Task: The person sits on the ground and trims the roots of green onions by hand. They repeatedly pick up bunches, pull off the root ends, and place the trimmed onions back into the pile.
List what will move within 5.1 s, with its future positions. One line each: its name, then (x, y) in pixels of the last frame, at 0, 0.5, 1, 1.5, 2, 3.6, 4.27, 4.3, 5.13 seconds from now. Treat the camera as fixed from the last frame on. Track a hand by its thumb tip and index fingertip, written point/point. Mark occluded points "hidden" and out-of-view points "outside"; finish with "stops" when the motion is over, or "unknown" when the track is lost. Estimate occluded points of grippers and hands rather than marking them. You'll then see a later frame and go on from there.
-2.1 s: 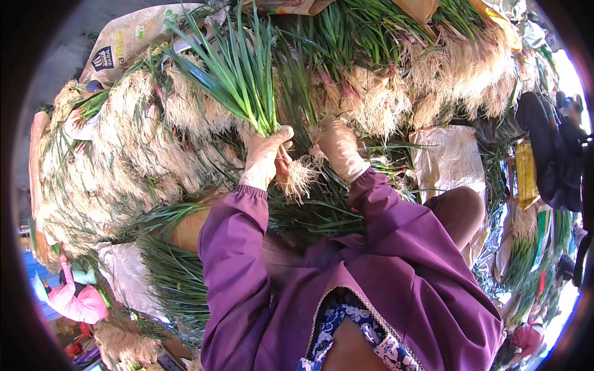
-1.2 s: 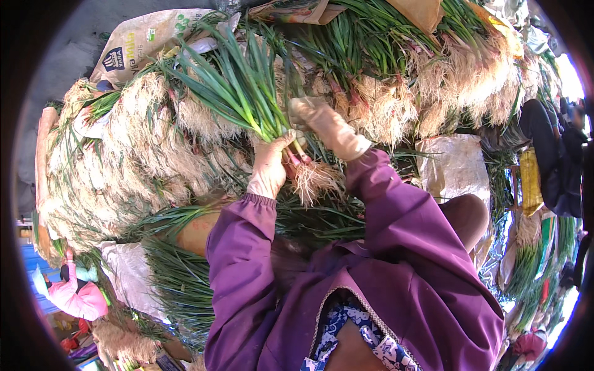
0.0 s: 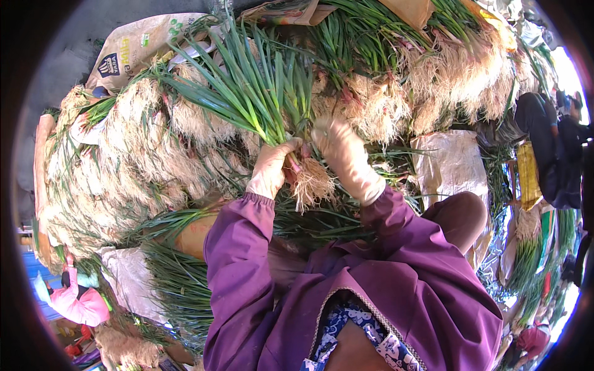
bunch of green onions: (265, 116) (269, 112) (258, 127) (260, 122) (258, 124) (262, 122) (261, 128) (260, 128) (243, 109)
left hand: (300, 139)/(299, 143) (296, 139)/(296, 142) (293, 148)/(297, 139) (289, 138)/(297, 142) (289, 144)/(293, 149) (294, 139)/(297, 139) (293, 151)/(296, 158) (290, 151)/(294, 157) (272, 119)/(276, 121)
right hand: (310, 135)/(315, 126) (295, 129)/(299, 128) (301, 105)/(306, 103) (292, 107)/(287, 113) (324, 93)/(311, 97) (316, 136)/(316, 139) (293, 131)/(289, 135) (293, 129)/(289, 134) (341, 107)/(345, 98)

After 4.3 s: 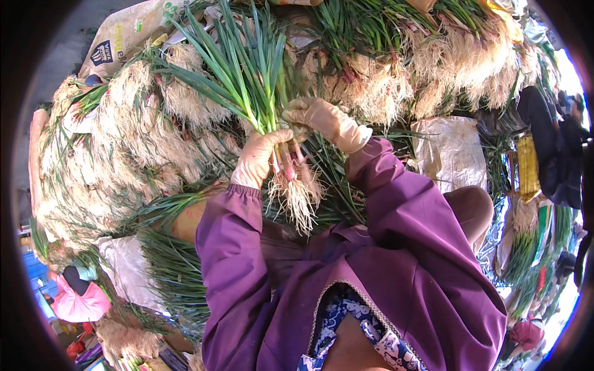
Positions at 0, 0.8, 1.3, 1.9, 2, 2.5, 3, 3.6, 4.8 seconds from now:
bunch of green onions: (257, 106) (239, 87) (238, 89) (250, 91) (253, 91) (257, 103) (253, 104) (254, 89) (255, 107)
left hand: (288, 130)/(292, 136) (270, 97)/(273, 99) (267, 99)/(271, 101) (287, 103)/(287, 103) (295, 108)/(296, 108) (298, 118)/(301, 123) (289, 120)/(290, 124) (293, 105)/(294, 107) (295, 127)/(293, 128)
right hand: (291, 108)/(287, 113) (342, 87)/(346, 78) (336, 159)/(333, 159) (336, 82)/(339, 78) (320, 105)/(321, 101) (303, 125)/(298, 101) (305, 88)/(303, 91) (344, 71)/(350, 66) (299, 86)/(299, 83)

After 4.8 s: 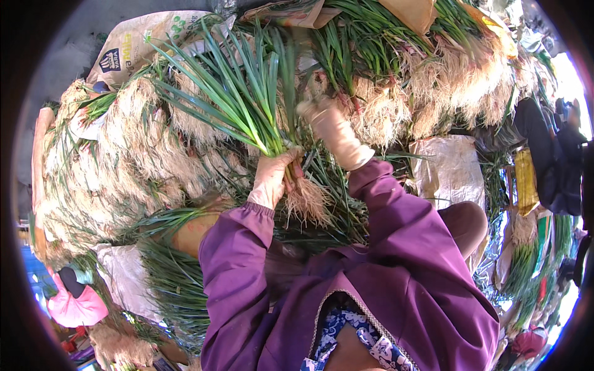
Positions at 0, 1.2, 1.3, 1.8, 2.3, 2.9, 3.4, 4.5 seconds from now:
bunch of green onions: (259, 128) (269, 122) (261, 119) (259, 115) (265, 120) (258, 124) (261, 124) (271, 123)
green onion with pink base: (332, 74) (332, 74) (332, 74) (325, 79) (304, 110) (289, 118) hidden hidden
green onion with pink base: (348, 83) (348, 83) (348, 83) (348, 83) (348, 83) (348, 83) (348, 83) (308, 103)
left hand: (297, 149)/(295, 150) (299, 140)/(303, 146) (292, 137)/(294, 139) (297, 136)/(299, 135) (299, 139)/(299, 140) (291, 140)/(295, 141) (291, 146)/(294, 140) (306, 142)/(308, 144)
right hand: (302, 109)/(302, 106) (333, 126)/(328, 122) (340, 137)/(333, 140) (339, 102)/(345, 107) (315, 134)/(306, 137) (331, 89)/(321, 99) (294, 155)/(291, 153) (307, 122)/(312, 117)

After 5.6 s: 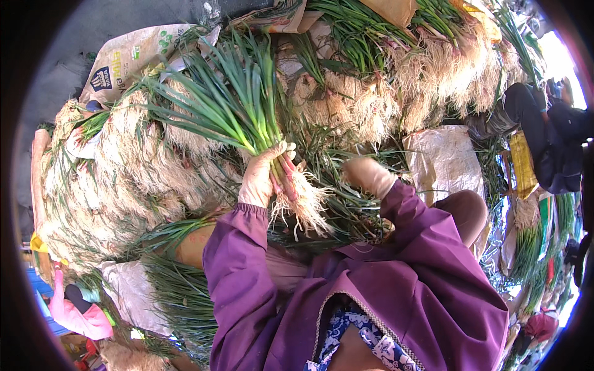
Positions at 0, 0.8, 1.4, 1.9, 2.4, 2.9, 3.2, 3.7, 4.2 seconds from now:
bunch of green onions: (252, 126) (243, 124) (253, 135) (257, 133) (258, 141) (260, 135) (255, 126) (250, 114) (252, 116)
thin green onion stalk: hidden hidden hidden (331, 66) (331, 66) (331, 66) (331, 66) (331, 66) (338, 98)
left hand: (280, 142)/(284, 137) (271, 137)/(278, 132) (280, 150)/(289, 146) (286, 153)/(291, 150) (280, 156)/(294, 149) (281, 149)/(288, 156) (277, 140)/(285, 149) (274, 127)/(283, 124) (275, 131)/(281, 127)
right hand: (331, 162)/(333, 159) (342, 111)/(333, 112) (346, 176)/(345, 167) (296, 135)/(291, 138) (311, 141)/(311, 122) (294, 139)/(293, 134) (284, 130)/(285, 132) (364, 101)/(364, 96) (343, 150)/(343, 149)

